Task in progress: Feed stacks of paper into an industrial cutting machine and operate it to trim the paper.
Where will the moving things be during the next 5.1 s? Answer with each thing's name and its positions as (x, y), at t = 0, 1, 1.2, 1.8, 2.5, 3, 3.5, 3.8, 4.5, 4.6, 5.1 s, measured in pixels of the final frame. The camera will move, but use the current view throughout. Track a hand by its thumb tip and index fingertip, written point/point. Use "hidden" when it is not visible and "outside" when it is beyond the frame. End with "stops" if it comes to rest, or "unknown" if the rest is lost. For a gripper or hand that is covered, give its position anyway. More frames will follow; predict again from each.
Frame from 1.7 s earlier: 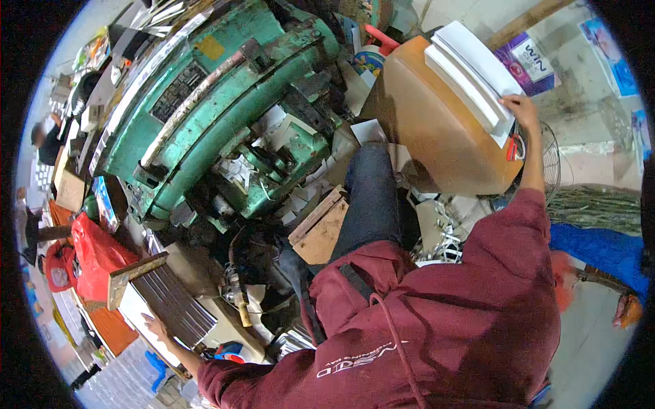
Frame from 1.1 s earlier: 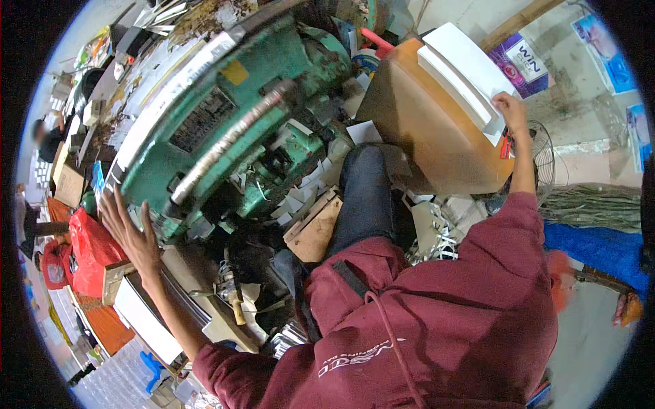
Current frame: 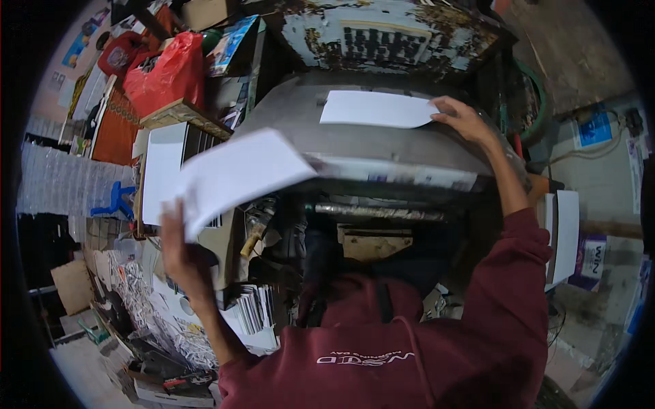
white paperboard sheet: (237, 176) (162, 175) (160, 175) (160, 175) (160, 175) hidden hidden hidden hidden hidden hidden
white paperboard sheet: (377, 108) hidden hidden (384, 104) (172, 182) (159, 177) (160, 189) stops
white paperboard sheet: hidden (564, 227) (566, 225) (583, 232) (572, 168) (559, 166) (503, 156) (341, 152) (424, 121) (399, 151) (383, 129)
white paperboard sheet: hidden hidden hidden hidden hidden hidden hidden (341, 152) (133, 160) (143, 155) (215, 143)
left hand: (186, 246)/(184, 200) (173, 210)/(151, 216) (174, 197)/(147, 203) (348, 102)/(335, 78) (159, 242)/(146, 203) (171, 210)/(157, 197) (196, 195)/(174, 193) (437, 228)/(414, 187) (168, 214)/(144, 210) (175, 210)/(150, 205) (243, 200)/(202, 183)
right hand: (437, 116)/(437, 102) (554, 267)/(562, 263) (557, 270)/(559, 268) (589, 265)/(590, 260) (599, 240)/(601, 232) (594, 246)/(595, 239) (559, 235)/(558, 226) (428, 217)/(427, 204) (493, 169)/(486, 164) (466, 175)/(460, 171) (443, 146)/(450, 130)

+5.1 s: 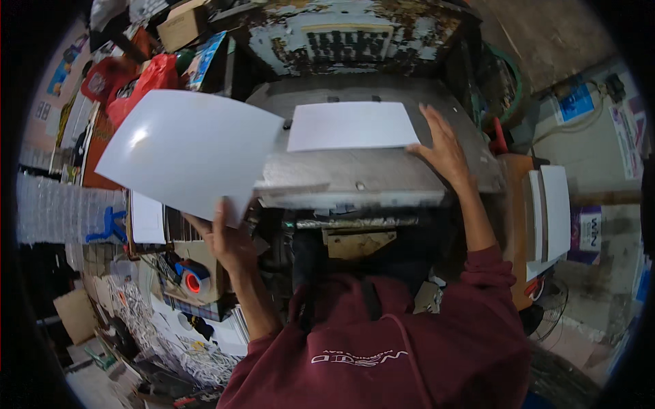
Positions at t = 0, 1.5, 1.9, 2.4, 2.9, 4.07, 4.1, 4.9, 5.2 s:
white paperboard sheet: (353, 126) hidden (368, 101) (341, 205) (146, 194) (150, 190) stops
white paperboard sheet: (192, 153) (560, 212) (558, 203) (566, 211) (559, 209) (452, 126) (465, 120) (356, 150) (369, 123)
white paperboard sheet: hidden hidden hidden hidden hidden (374, 134) (347, 119) (191, 186) (263, 172)
left hand: (220, 204)/(184, 192) (374, 197)/(373, 169) (327, 100)/(318, 74) (286, 246)/(295, 209) (157, 228)/(146, 208) (355, 141)/(332, 112) (333, 137)/(310, 113) (152, 232)/(155, 211) (203, 203)/(214, 182)
right hand: (415, 136)/(420, 119) (557, 248)/(562, 235) (556, 251)/(562, 238) (547, 245)/(552, 238) (550, 242)/(554, 237) (512, 190)/(519, 177) (521, 191)/(526, 179) (408, 177)/(393, 168) (400, 159)/(394, 134)

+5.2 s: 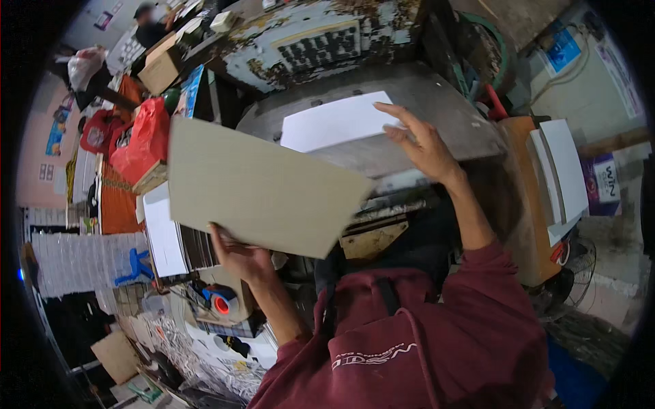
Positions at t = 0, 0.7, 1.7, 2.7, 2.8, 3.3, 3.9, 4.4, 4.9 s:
white paperboard sheet: (338, 122) hidden hidden (183, 247) (148, 250) (165, 226) stops
white paperboard sheet: (261, 189) (589, 153) (595, 130) (336, 95) (351, 65) (406, 54) (341, 199) (348, 92) (344, 148)
left hand: (211, 228)/(217, 207) (335, 182)/(320, 161) (298, 124)/(284, 94) (182, 305)/(156, 285) (164, 295)/(141, 274) (184, 248)/(170, 240) (311, 220)/(308, 194) (281, 143)/(299, 108) (309, 196)/(286, 172)
right hand: (388, 148)/(377, 125) (579, 200)/(585, 187) (611, 191)/(613, 176) (404, 88)/(396, 81) (421, 67)/(411, 60) (493, 110)/(484, 95) (419, 176)/(404, 167) (492, 128)/(485, 111) (416, 158)/(414, 148)

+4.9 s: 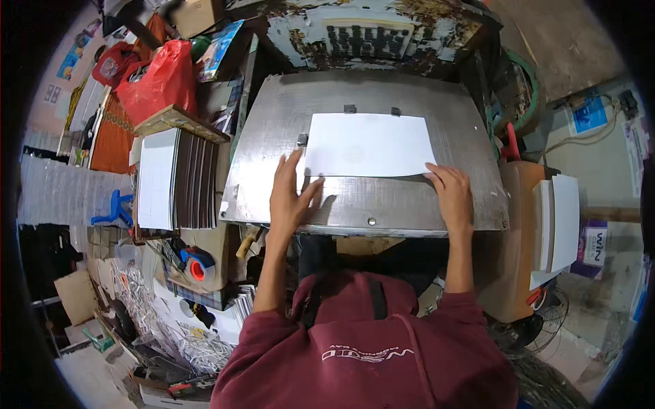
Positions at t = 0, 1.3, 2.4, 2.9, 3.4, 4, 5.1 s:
white paperboard sheet: (368, 145) hidden (370, 137) (264, 208) (157, 180) stops
white paperboard sheet: hidden (566, 224) (508, 153) (376, 127) (409, 72) (343, 184) (372, 147)
left hand: (320, 183)/(304, 153) (338, 176)/(338, 158) (344, 168)/(330, 134) (212, 257)/(206, 228) (169, 211)/(157, 198) (297, 206)/(255, 158) (321, 200)/(307, 164)
right hand: (434, 174)/(434, 164) (545, 261)/(559, 259) (568, 206)/(567, 197) (455, 132)/(450, 131) (494, 141)/(494, 127) (429, 212)/(428, 204) (441, 171)/(438, 166)

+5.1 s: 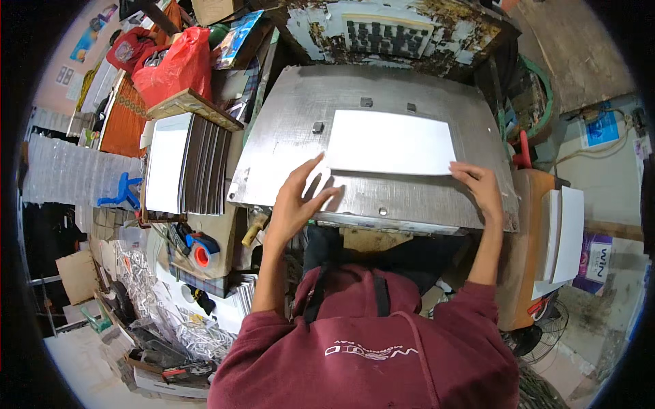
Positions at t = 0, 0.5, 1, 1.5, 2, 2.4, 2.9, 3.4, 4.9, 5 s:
white paperboard sheet: (390, 143) (397, 104) hidden hidden hidden (396, 112) (310, 190) (168, 158) stops
white paperboard sheet: hidden hidden (571, 233) (570, 233) (586, 242) (551, 137) (384, 128) hidden (394, 94) (399, 111)
white paperboard sheet: hidden hidden hidden hidden hidden hidden (568, 233) (568, 233) (583, 153) (542, 125)
left hand: (335, 191)/(324, 154) (307, 167)/(297, 143) (344, 167)/(345, 150) (360, 175)/(363, 157) (370, 118)/(373, 88) (359, 132)/(354, 108) (231, 229)/(241, 196) (172, 199)/(164, 182) (347, 89)/(346, 73) (359, 121)/(353, 100)
right hand: (456, 173)/(452, 168) (531, 193)/(551, 182) (557, 272)/(561, 272) (556, 272)/(557, 272) (585, 281)/(584, 280) (588, 215)/(585, 205) (446, 144)/(452, 129) (536, 194)/(552, 185) (605, 227)/(605, 218) (593, 210)/(591, 200)

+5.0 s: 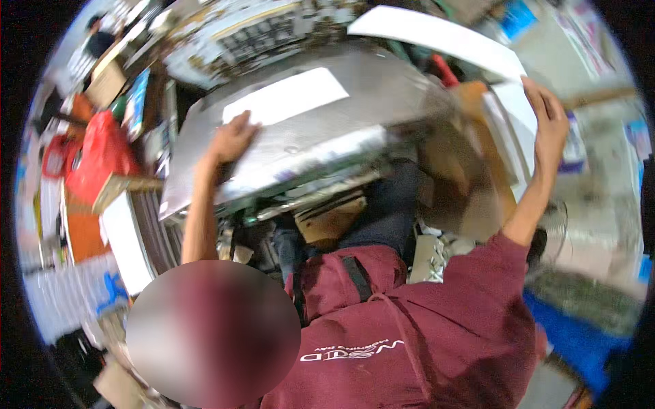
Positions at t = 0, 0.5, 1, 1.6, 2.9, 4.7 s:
white paperboard sheet: (287, 97) (279, 196) (92, 258) (124, 258) (124, 245) (124, 245)
white paperboard sheet: (440, 36) (278, 126) (415, 110) (523, 117) (413, 89) (324, 219)
left hand: (260, 125)/(248, 109) (242, 250)/(245, 221) (123, 299)/(111, 290) (150, 278)/(138, 274) (242, 156)/(218, 135) (306, 219)/(310, 209)
right hand: (536, 94)/(529, 85) (341, 114)/(338, 112) outside (519, 149)/(534, 146) (487, 112)/(483, 104) (360, 166)/(351, 159)

